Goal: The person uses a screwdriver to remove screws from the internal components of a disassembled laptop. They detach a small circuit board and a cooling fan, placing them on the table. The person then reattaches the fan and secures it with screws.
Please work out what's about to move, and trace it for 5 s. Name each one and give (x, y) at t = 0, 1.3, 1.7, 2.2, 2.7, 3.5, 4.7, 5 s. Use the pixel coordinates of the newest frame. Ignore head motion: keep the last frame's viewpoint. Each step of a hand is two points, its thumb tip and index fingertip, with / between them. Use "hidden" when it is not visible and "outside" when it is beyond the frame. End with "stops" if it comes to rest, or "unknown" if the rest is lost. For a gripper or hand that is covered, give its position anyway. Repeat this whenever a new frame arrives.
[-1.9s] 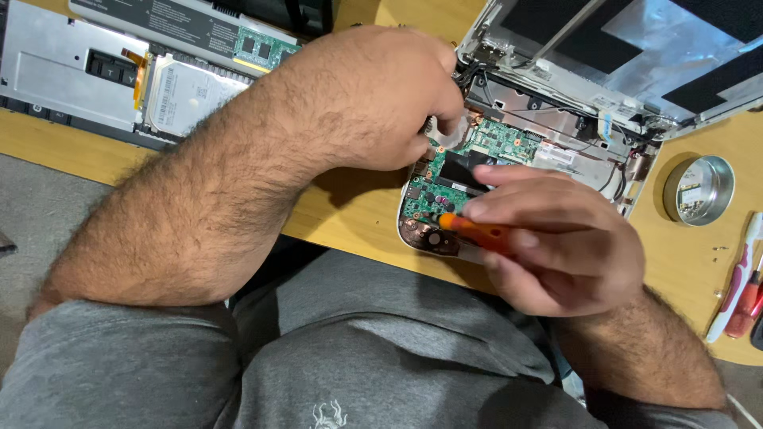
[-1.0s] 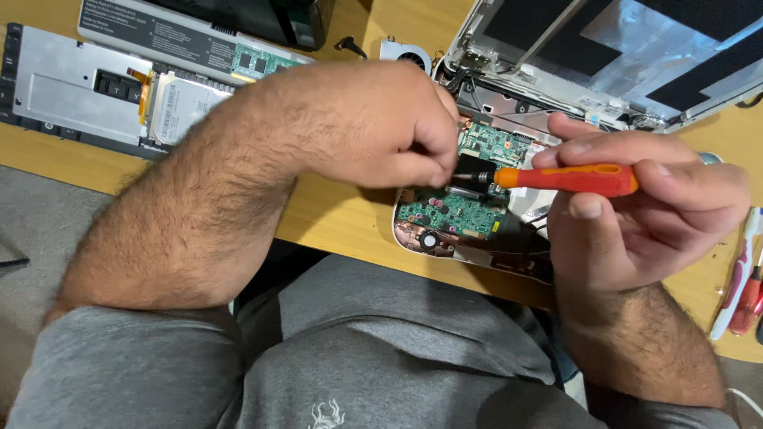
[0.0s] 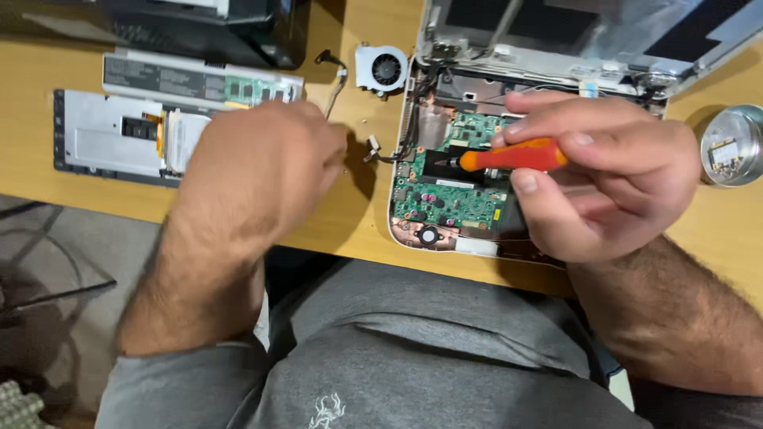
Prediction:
orange and red screwdriver: (507, 157) (510, 199) (502, 203) (493, 211) (466, 216) (472, 207) (416, 235) (414, 233)
left hand: (340, 154)/(327, 160) (386, 196)/(351, 190) (396, 195)/(358, 202) (409, 204)/(378, 220) (403, 207)/(393, 215) (406, 200)/(398, 208) (383, 230)/(381, 217) (387, 230)/(382, 217)
right hand: (527, 163)/(568, 137) (548, 221)/(610, 185) (531, 226)/(594, 193) (495, 237)/(561, 199) (478, 247)/(496, 217) (477, 229)/(515, 196) (429, 256)/(428, 235) (427, 251)/(431, 232)

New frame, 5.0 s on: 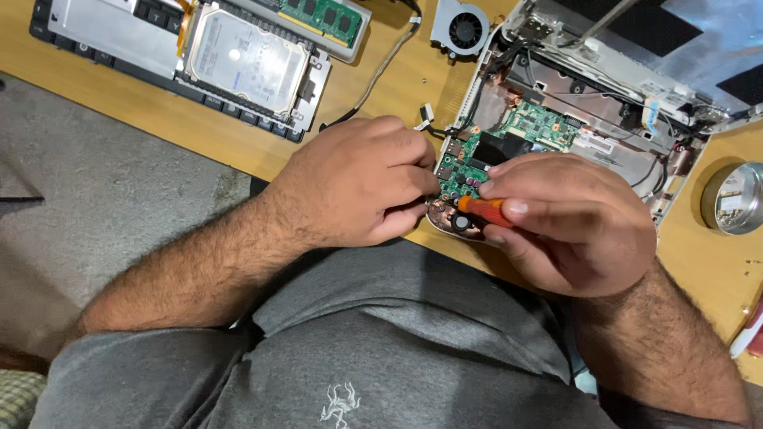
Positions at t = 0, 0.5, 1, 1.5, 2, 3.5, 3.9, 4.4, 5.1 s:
orange and red screwdriver: (482, 209) (473, 206) (470, 203) (472, 203) (470, 208) (471, 208) (468, 217) (474, 202) (471, 204)
left hand: (431, 202)/(434, 186) (431, 203)/(426, 189) (429, 206)/(427, 189) (429, 207)/(426, 192) (428, 208)/(427, 191) (428, 208)/(427, 188) (428, 209)/(425, 189) (434, 208)/(419, 193) (434, 206)/(425, 193)
right hand: (487, 231)/(508, 210) (478, 229)/(494, 210) (470, 228)/(500, 212) (484, 222)/(498, 215) (458, 242)/(498, 220) (481, 218)/(492, 220) (464, 239)/(479, 233) (471, 215)/(498, 215) (471, 232)/(492, 211)

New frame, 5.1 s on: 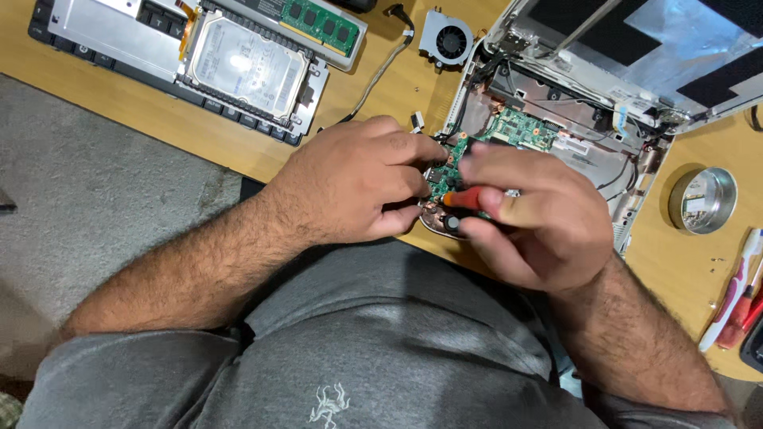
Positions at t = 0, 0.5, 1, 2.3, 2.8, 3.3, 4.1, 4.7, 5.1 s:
orange and red screwdriver: (465, 199) (469, 201) (468, 203) (475, 203) (476, 201) (471, 204) (504, 214) (512, 215) outside
left hand: (428, 205)/(420, 193) (427, 205)/(417, 194) (427, 206)/(420, 192) (427, 209)/(432, 186) (427, 207)/(434, 184) (427, 209)/(434, 184) (435, 210)/(445, 180) (431, 203)/(437, 188) (414, 125)/(416, 116)
right hand: (465, 226)/(485, 205) (474, 222)/(486, 210) (473, 220)/(490, 208) (472, 217)/(491, 202) (472, 218)/(494, 205) (467, 220)/(487, 207) (508, 239)/(547, 225) (508, 240)/(552, 228) outside

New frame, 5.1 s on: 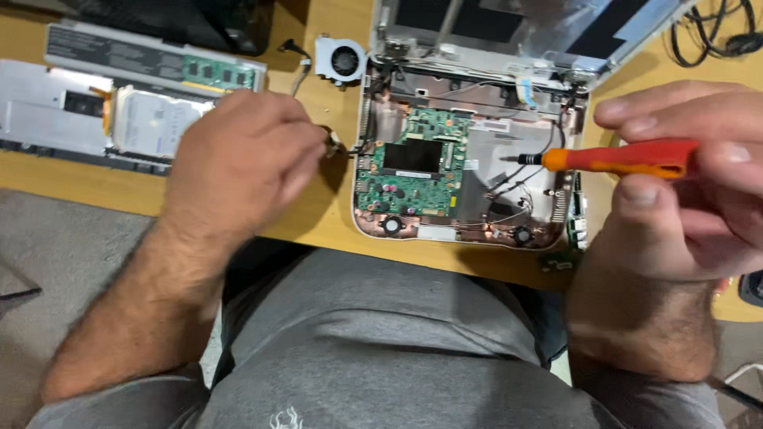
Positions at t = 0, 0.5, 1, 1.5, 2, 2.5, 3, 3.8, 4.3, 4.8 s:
orange and red screwdriver: (610, 158) (575, 159) (586, 162) (565, 168) (543, 182) (513, 202) (474, 200) (465, 202) (465, 209) (461, 207)
left hand: (323, 147)/(320, 139) (455, 145)/(446, 143) (467, 166)/(459, 165) (471, 171)/(470, 164) (469, 176)/(465, 169) (430, 160)/(441, 144) (416, 188)/(417, 161) stops
right hand: (652, 175)/(712, 148) (592, 175)/(641, 156) (608, 182)/(651, 176) (593, 194)/(650, 178) (550, 214)/(593, 201) (524, 224)/(540, 210) (482, 220)/(486, 207) (467, 221)/(471, 211) (462, 241)/(474, 222) (482, 225)/(487, 230)

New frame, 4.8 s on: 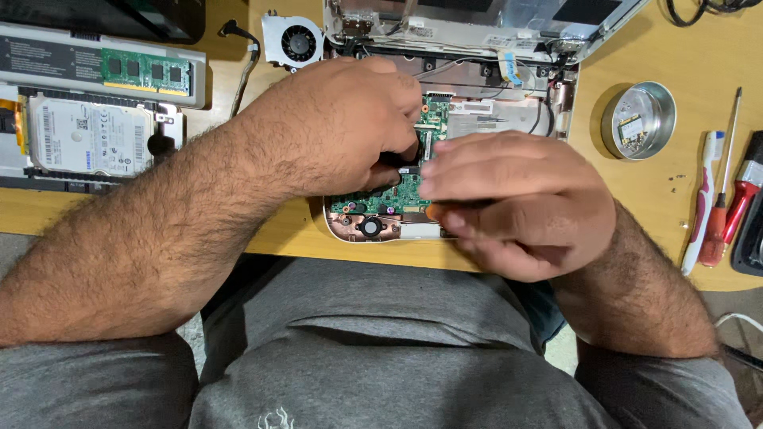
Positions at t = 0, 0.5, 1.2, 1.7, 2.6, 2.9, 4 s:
right hand: (464, 235)/(471, 237) (436, 245)/(472, 241) (450, 249)/(477, 243) (437, 256)/(455, 245) (447, 245)/(447, 233) (438, 256)/(449, 238) (459, 188)/(459, 193)

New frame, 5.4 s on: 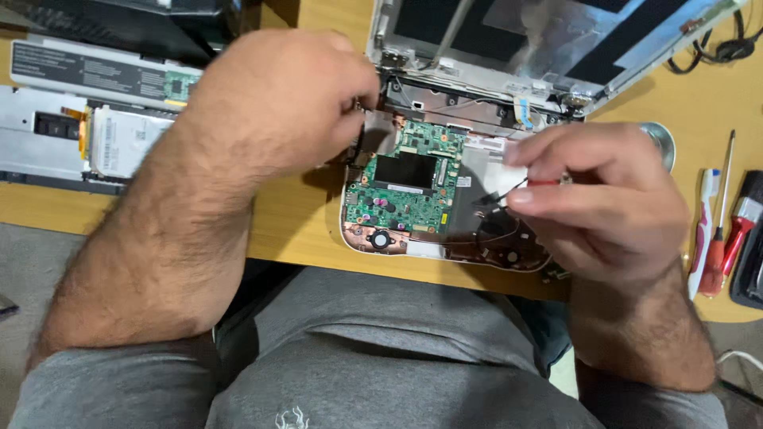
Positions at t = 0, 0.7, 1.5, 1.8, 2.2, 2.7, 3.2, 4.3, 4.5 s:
orange and red screwdriver: (539, 184) (433, 111) (422, 110) (416, 116) (410, 119) (417, 112) (450, 129) (425, 102) (414, 116)
left hand: (360, 121)/(351, 112) (364, 135)/(370, 126) (363, 144)/(380, 131) (367, 143)/(384, 129) (368, 141)/(392, 129) (368, 145)/(375, 133) (371, 135)/(366, 122) (365, 134)/(377, 126) (365, 137)/(379, 122)
right hand: (515, 195)/(517, 194) (435, 108)/(435, 83) (429, 109)/(425, 84) (430, 115)/(418, 95) (438, 117)/(413, 106) (413, 120)/(444, 99) (404, 125)/(417, 112) (444, 104)/(447, 67) (409, 138)/(427, 97)

